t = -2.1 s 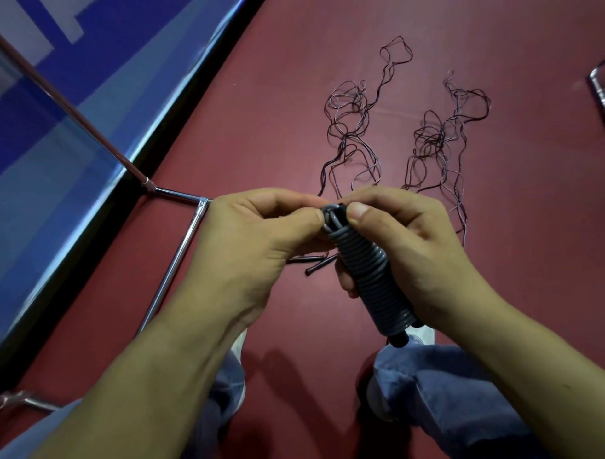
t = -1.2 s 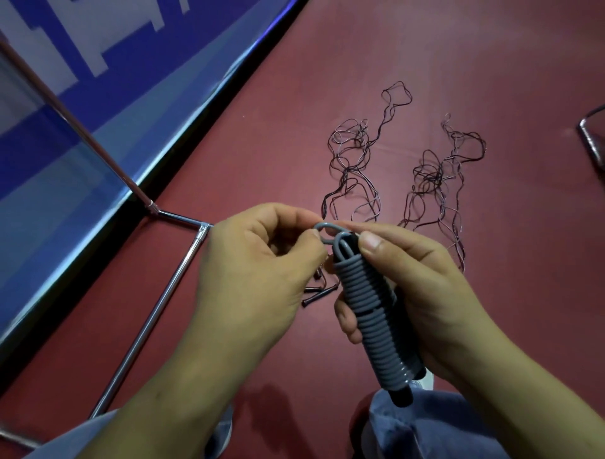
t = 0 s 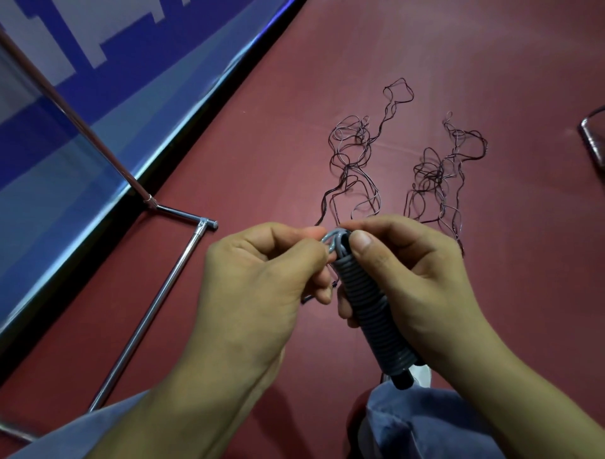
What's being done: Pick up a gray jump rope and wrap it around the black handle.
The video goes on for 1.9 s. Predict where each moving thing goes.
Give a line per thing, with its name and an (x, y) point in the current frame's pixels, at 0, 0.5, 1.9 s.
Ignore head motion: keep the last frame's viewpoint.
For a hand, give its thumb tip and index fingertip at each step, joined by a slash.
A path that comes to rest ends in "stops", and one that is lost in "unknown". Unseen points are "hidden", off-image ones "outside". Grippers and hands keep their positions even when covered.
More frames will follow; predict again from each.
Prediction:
gray jump rope with black handles: (372, 308) (376, 308) (395, 323)
left hand: (329, 251)/(336, 241) (340, 236)/(351, 223) (348, 235)/(359, 235)
right hand: (358, 236)/(342, 235) (357, 231)/(346, 244) (364, 242)/(342, 260)

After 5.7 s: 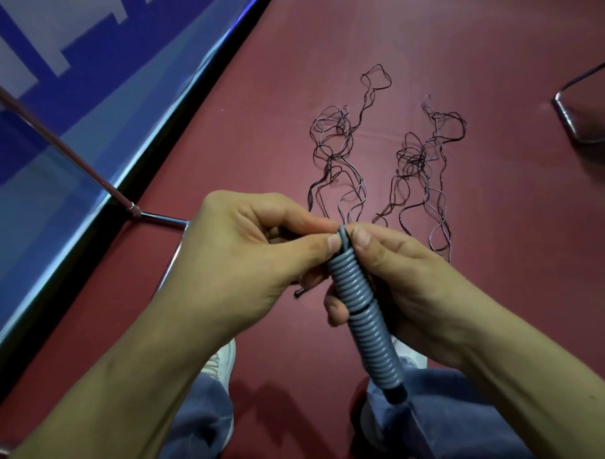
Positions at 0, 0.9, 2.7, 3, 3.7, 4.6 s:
gray jump rope with black handles: (365, 312) (387, 323) (384, 302) (386, 302) (371, 306) (349, 306)
left hand: (340, 240)/(335, 242) (324, 211)/(325, 207) unknown
right hand: (340, 230)/(300, 248) (341, 262)/(338, 284) (352, 240)/(364, 243) (359, 214)/(365, 238) (350, 247)/(350, 252) (320, 251)/(308, 253)

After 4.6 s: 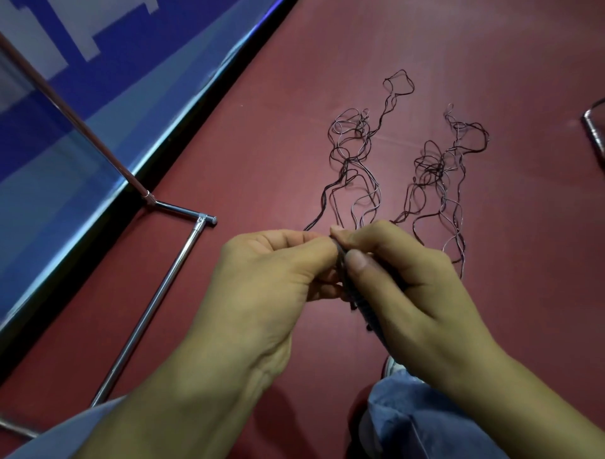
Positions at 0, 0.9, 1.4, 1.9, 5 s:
gray jump rope with black handles: (371, 314) (380, 306) (385, 302) (396, 282) (360, 248)
left hand: (346, 252)/(348, 255) (341, 228)/(352, 242) (368, 252)/(361, 235) (289, 223)/(299, 216) (331, 216)/(321, 231)
right hand: (344, 254)/(331, 256) (347, 243)/(342, 235) (360, 232)/(351, 226) (383, 202)/(358, 219) (333, 233)/(326, 237)

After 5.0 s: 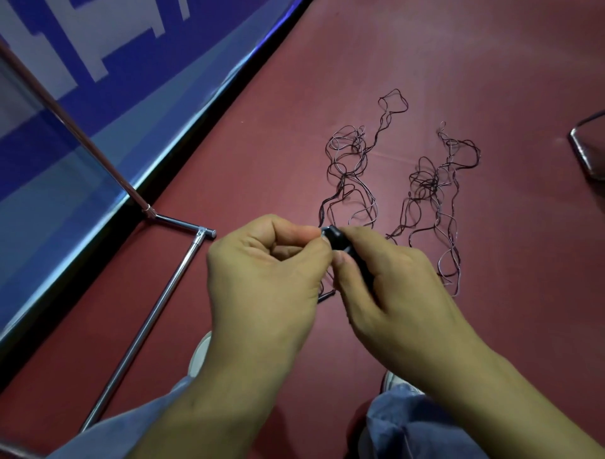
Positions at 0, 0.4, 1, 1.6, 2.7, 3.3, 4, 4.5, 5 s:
gray jump rope with black handles: (359, 267) (361, 269) (365, 272) (353, 269) (357, 298) (379, 312) (359, 329) (359, 332) (379, 310)
left hand: (332, 236)/(323, 251) (351, 235)/(348, 229) (337, 246)/(337, 227) (322, 240)/(322, 236) (343, 241)/(338, 218) (336, 217)/(332, 239) (292, 163)/(292, 207) (271, 168)/(285, 200) (321, 216)/(307, 205)
right hand: (335, 253)/(327, 255) (339, 252)/(324, 251) (335, 256)/(328, 256) (332, 257)/(324, 254) (348, 241)/(314, 238) (353, 242)/(334, 267) (330, 256)/(304, 289) (310, 250)/(311, 286) (340, 220)/(344, 268)

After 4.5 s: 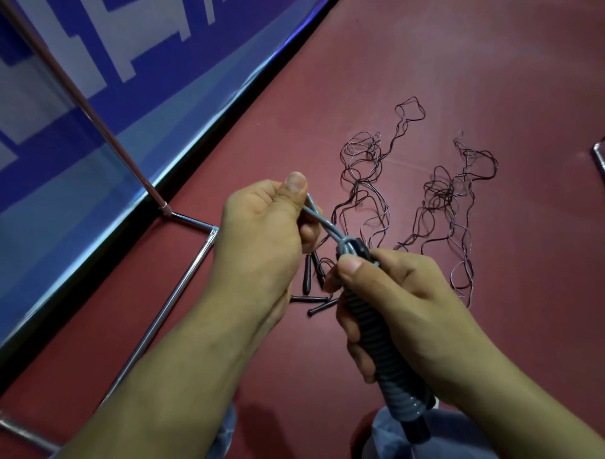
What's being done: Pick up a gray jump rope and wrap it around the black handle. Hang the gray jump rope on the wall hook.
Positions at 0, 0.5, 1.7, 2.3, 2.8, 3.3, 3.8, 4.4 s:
gray jump rope with black handles: (380, 343) (400, 322) (386, 342) (340, 355) hidden hidden hidden hidden
left hand: (297, 175)/(310, 208) (344, 225)/(331, 214) (317, 191)/(296, 205) (257, 153)/(242, 179) unknown
right hand: (335, 259)/(333, 294) (366, 231)/(365, 277) (342, 251)/(352, 308) (282, 235)/(310, 303) unknown

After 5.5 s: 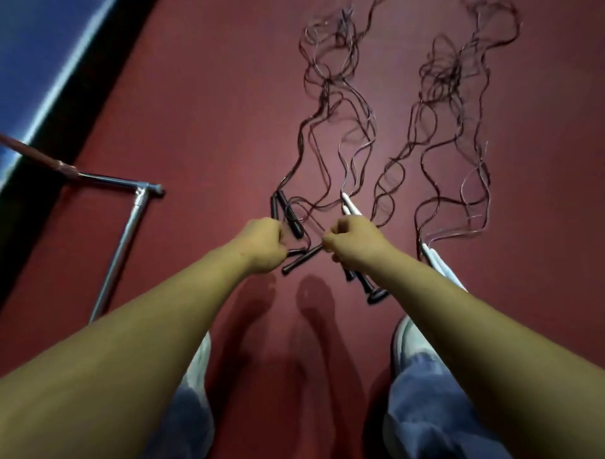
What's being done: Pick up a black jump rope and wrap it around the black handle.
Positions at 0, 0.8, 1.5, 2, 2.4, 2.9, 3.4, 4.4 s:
black jump rope with thick black handles: (302, 137) (302, 137) (292, 175) (246, 188) hidden hidden hidden hidden
dark jump rope with thin black handles: (302, 257) (308, 260) (327, 259) (303, 253) (243, 377) (243, 377) (243, 377) hidden
left hand: (277, 248)/(276, 254) (305, 224)/(271, 223) (302, 202)/(266, 205) (243, 216)/(241, 221) (231, 241)/(209, 155) unknown
right hand: (328, 241)/(332, 251) (314, 250)/(318, 249) (317, 263)/(326, 257) (296, 243)/(299, 204) (137, 161)/(137, 177) unknown

